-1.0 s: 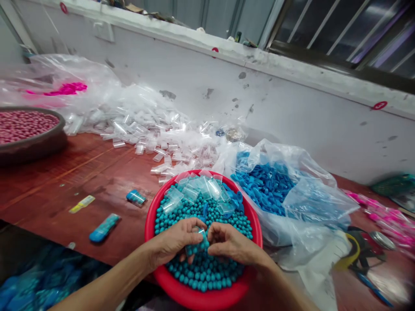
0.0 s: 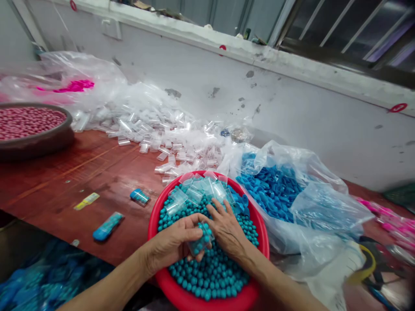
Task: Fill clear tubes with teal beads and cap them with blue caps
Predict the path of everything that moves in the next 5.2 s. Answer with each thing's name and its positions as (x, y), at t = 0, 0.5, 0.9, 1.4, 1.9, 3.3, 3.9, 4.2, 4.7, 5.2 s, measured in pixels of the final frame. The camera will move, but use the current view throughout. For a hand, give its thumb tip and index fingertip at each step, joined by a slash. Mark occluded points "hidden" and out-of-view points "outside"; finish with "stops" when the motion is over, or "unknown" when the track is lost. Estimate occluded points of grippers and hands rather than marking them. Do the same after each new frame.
clear plastic tube: (201, 238) (200, 236) (198, 234) (199, 234) (200, 234) (201, 241) (163, 209) (152, 213) (133, 219) (133, 219)
blue cap: hidden (223, 219) (215, 223) (216, 224) (207, 222) (203, 224) (174, 202) (162, 206) (144, 213) (144, 213)
clear plastic tube: hidden hidden hidden hidden hidden hidden (196, 233) (194, 231) (216, 238) (216, 248)
left hand: (206, 230)/(209, 225) (210, 231)/(207, 223) (209, 232)/(207, 225) (210, 231)/(208, 224) (209, 231)/(208, 214) (206, 231)/(210, 219) (172, 210)/(175, 198) (142, 203)/(142, 187) (183, 217)/(188, 210) (186, 221)/(192, 218)
right hand: (209, 222)/(205, 222) (226, 219)/(221, 217) (219, 230)/(212, 225) (225, 232)/(219, 227) (215, 227)/(211, 231) (191, 253)/(202, 216) (213, 231)/(212, 211) (199, 241)/(194, 228) (218, 250)/(214, 232) (222, 254)/(217, 251)

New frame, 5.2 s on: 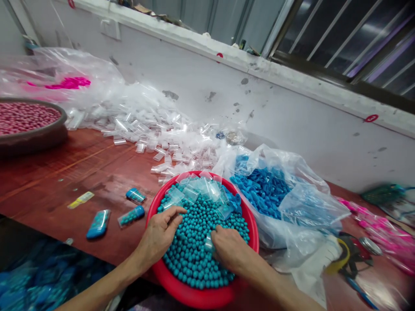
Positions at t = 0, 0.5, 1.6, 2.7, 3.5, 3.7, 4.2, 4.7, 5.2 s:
clear plastic tube: (210, 243) (197, 225) (198, 237) (200, 238) (198, 234) (196, 233) (196, 235) (196, 234) (197, 232)
blue cap: hidden hidden hidden (234, 213) (208, 221) (205, 221) (202, 222) stops
left hand: (182, 216)/(188, 214) (191, 221)/(192, 209) (207, 230)/(204, 227) (207, 234)/(207, 231) (207, 228)/(205, 222) (207, 226)/(206, 220) (207, 225)/(206, 217) (206, 222)/(204, 216) (204, 224)/(204, 208)
right hand: (216, 248)/(211, 246) (194, 236)/(198, 223) (215, 212)/(206, 202) (241, 213)/(237, 214) (215, 226)/(209, 220) (216, 229)/(208, 221) (209, 228)/(203, 231) (213, 224)/(215, 225) (202, 235)/(201, 215)

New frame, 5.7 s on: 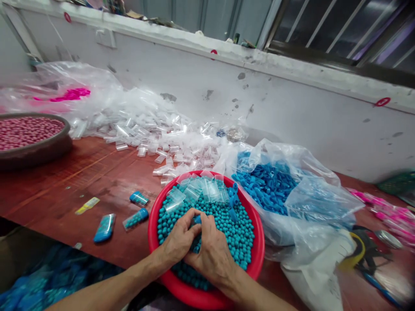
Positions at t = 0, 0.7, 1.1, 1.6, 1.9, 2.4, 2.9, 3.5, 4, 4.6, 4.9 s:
clear plastic tube: (196, 240) (131, 202) (133, 170) stops
blue cap: (198, 220) (139, 198) (125, 171) stops
clear plastic tube: hidden (203, 227) (203, 232) (205, 245) (205, 236) (203, 239) (201, 233) (201, 232) (202, 234) (198, 237) (200, 240)
left hand: (204, 225)/(207, 221) (142, 196)/(141, 182) (189, 230)/(196, 224) (197, 254)/(214, 242) (209, 244)/(218, 233) (210, 235)/(209, 233) (208, 228)/(208, 228) (206, 233)/(209, 223) (210, 235)/(211, 218) (207, 229)/(208, 217) (208, 229)/(209, 222)
right hand: (187, 248)/(196, 216) (203, 233)/(202, 216) (205, 237)/(205, 241) (207, 236)/(212, 240) (211, 231)/(215, 233) (211, 241)/(207, 253) (237, 217)/(229, 215) (216, 225)/(210, 220) (216, 227)/(217, 224) (209, 229)/(208, 232) (215, 235)/(207, 225)

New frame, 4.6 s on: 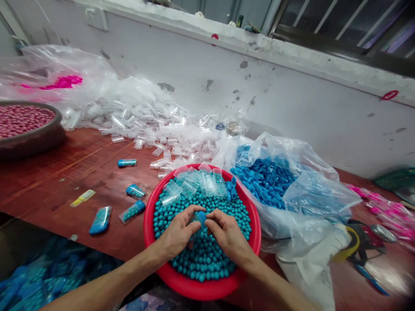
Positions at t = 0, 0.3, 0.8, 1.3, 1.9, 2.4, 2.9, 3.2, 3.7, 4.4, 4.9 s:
clear plastic tube: (196, 231) (197, 233) (197, 231) (197, 233) (154, 217) (118, 204) stops
blue cap: (201, 218) (203, 221) (199, 215) (197, 215) (156, 204) (122, 194) stops
clear plastic tube: (171, 198) (171, 198) (171, 198) (171, 198) (172, 189) (189, 201) (206, 214) (217, 222) (206, 219) (194, 219) (204, 227)
blue cap: hidden hidden hidden hidden hidden hidden hidden hidden hidden (203, 209) (211, 217)
left hand: (204, 223)/(206, 211) (205, 223)/(207, 216) (202, 221)/(205, 208) (199, 219)/(203, 215) (136, 197)/(138, 185) (182, 218)/(188, 210) (210, 233)/(212, 233) (228, 222)/(226, 221) (212, 216)/(209, 221) (203, 216)/(201, 218) (212, 221)/(207, 225)
right hand: (207, 223)/(206, 226) (212, 229)/(205, 219) (187, 250)/(200, 206) (186, 245)/(195, 209) (176, 202)/(171, 198) (197, 215)/(194, 216) (235, 218)/(227, 216) (238, 214)/(230, 209) (234, 198)/(233, 198) (212, 214)/(204, 205) (217, 219)/(209, 214)

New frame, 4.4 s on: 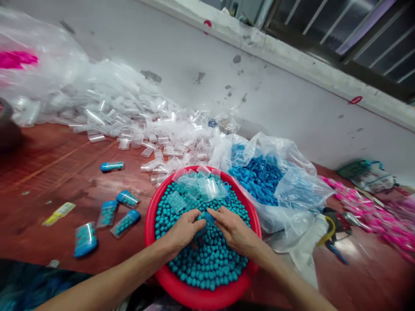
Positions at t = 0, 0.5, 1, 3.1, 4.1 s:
clear plastic tube: (200, 228) (210, 235) (210, 237) hidden (80, 226)
blue cap: (208, 217) (216, 224) (217, 225) (125, 202) (60, 234)
left hand: (209, 223)/(206, 225) (219, 229)/(213, 232) (221, 233)/(212, 213) (136, 198)/(133, 181) (206, 245)/(202, 248)
right hand: (217, 221)/(207, 211) (223, 226)/(215, 221) (225, 229)/(216, 234) (215, 196)/(215, 181) (231, 221)/(227, 212)

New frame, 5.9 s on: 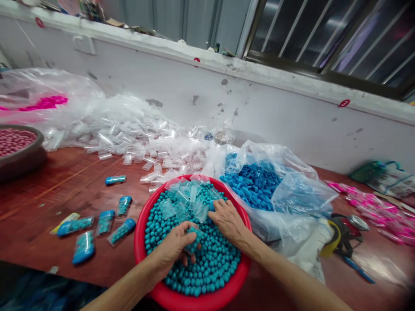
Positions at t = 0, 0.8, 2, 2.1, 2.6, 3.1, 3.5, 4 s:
blue cap: (213, 207) (208, 213) (203, 227) (205, 227) (204, 229) (202, 230) (195, 230) (199, 233)
left hand: (200, 232)/(198, 231) (204, 237)/(201, 233) (203, 235)/(203, 220) (205, 237)/(206, 221) (204, 236)/(204, 221) (204, 235)/(204, 221) (201, 232)/(201, 222) (204, 237)/(204, 229)
right hand: (213, 215)/(213, 218) (212, 221)/(208, 213) (209, 231)/(202, 220) (210, 232)/(205, 218) (213, 235)/(205, 232) (210, 235)/(203, 227) (204, 238)/(193, 231) (212, 229)/(210, 219)

